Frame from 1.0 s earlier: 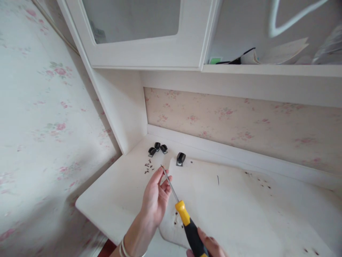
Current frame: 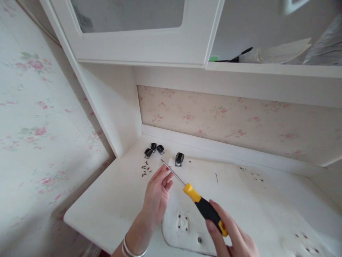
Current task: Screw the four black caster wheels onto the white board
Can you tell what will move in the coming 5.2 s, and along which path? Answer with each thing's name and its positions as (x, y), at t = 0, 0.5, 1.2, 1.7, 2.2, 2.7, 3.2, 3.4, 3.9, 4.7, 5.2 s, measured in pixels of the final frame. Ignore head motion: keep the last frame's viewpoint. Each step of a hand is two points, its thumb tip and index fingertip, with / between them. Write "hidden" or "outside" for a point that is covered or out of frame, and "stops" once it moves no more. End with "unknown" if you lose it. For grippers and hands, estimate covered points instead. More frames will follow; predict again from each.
yellow and black screwdriver: (193, 195) (204, 163) (190, 152) (183, 147) (178, 145) (182, 145) (180, 145) (180, 146) (181, 146) (178, 148) (177, 148)
small dark screw: (162, 161) (180, 163) (176, 162) stops
left hand: (167, 169)/(166, 166) (175, 187)/(177, 187) (160, 180)/(162, 182) (159, 182)/(157, 192) (159, 183)/(158, 190) (160, 182)/(159, 189) stops
right hand: (211, 223)/(210, 204) (220, 159)/(220, 157) (198, 144)/(199, 145) (188, 137)/(186, 138) (183, 135)/(174, 136) (180, 132)/(187, 134) (179, 134)/(181, 135) (180, 134)/(180, 134) (182, 136)/(182, 137) (178, 141)/(178, 136) (173, 141)/(178, 137)

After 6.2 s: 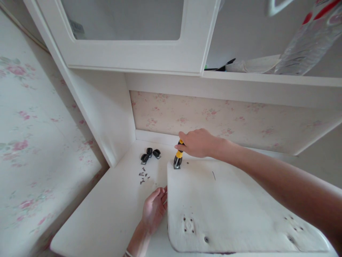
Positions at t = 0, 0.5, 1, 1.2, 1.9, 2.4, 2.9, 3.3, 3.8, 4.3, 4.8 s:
right hand: (178, 145)/(183, 141) (178, 147)/(179, 140) (176, 147)/(184, 141) (172, 147)/(185, 145) (177, 146)/(173, 141) (179, 150)/(180, 145) (172, 145)/(182, 141) (175, 145)/(182, 141) (173, 149)/(179, 145) (174, 148)/(173, 139) (171, 147)/(176, 140)

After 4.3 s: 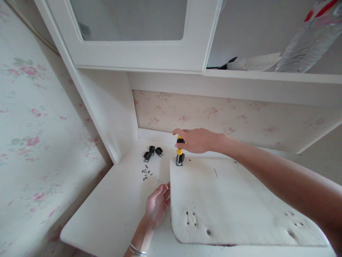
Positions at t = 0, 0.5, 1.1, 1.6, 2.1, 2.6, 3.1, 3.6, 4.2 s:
right hand: (176, 144)/(176, 136) (173, 144)/(178, 137) (171, 141)/(182, 138) (177, 140)/(187, 137) (173, 142)/(182, 137) (171, 140)/(183, 138) (174, 142)/(185, 138) (178, 143)/(176, 138) (174, 147)/(177, 141)

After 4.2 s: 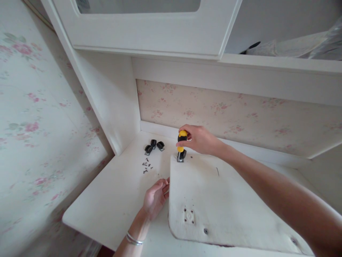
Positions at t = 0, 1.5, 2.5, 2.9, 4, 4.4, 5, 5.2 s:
yellow and black screwdriver: (181, 146) (181, 146) (217, 188) (218, 196) (206, 206) (200, 210) (190, 217) (190, 215)
small dark screw: hidden hidden hidden hidden (163, 175) (159, 173) (159, 172) (159, 169)
left hand: (164, 183)/(166, 185) (164, 183)/(167, 185) (145, 174)/(144, 176) (145, 173)/(146, 175) (163, 179)/(163, 180) (158, 178)/(159, 179) (159, 177)/(160, 177) (159, 176)/(160, 174)
right hand: (177, 143)/(180, 136) (182, 143)/(179, 131) (230, 189)/(236, 177) (234, 200)/(239, 187) (219, 223)/(219, 217) unknown

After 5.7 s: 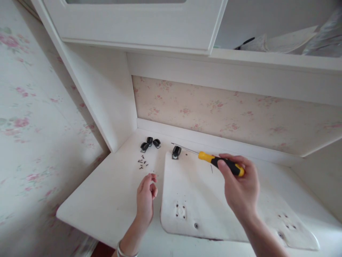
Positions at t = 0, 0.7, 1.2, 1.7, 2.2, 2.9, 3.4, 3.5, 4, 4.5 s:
yellow and black screwdriver: (207, 158) (191, 141) (195, 139) (179, 134) (175, 137) stops
small dark screw: (173, 143) (170, 146) (173, 145) (169, 151) stops
left hand: (152, 175)/(156, 179) (151, 173)/(156, 178) (152, 173)/(156, 178) (160, 178)/(162, 183) (163, 179)/(165, 182) (163, 179)/(164, 186) stops
right hand: (218, 162)/(228, 159) (198, 133)/(203, 131) (202, 130)/(209, 127) (180, 121)/(182, 118) (173, 126)/(173, 124) (172, 127)/(172, 126) stops

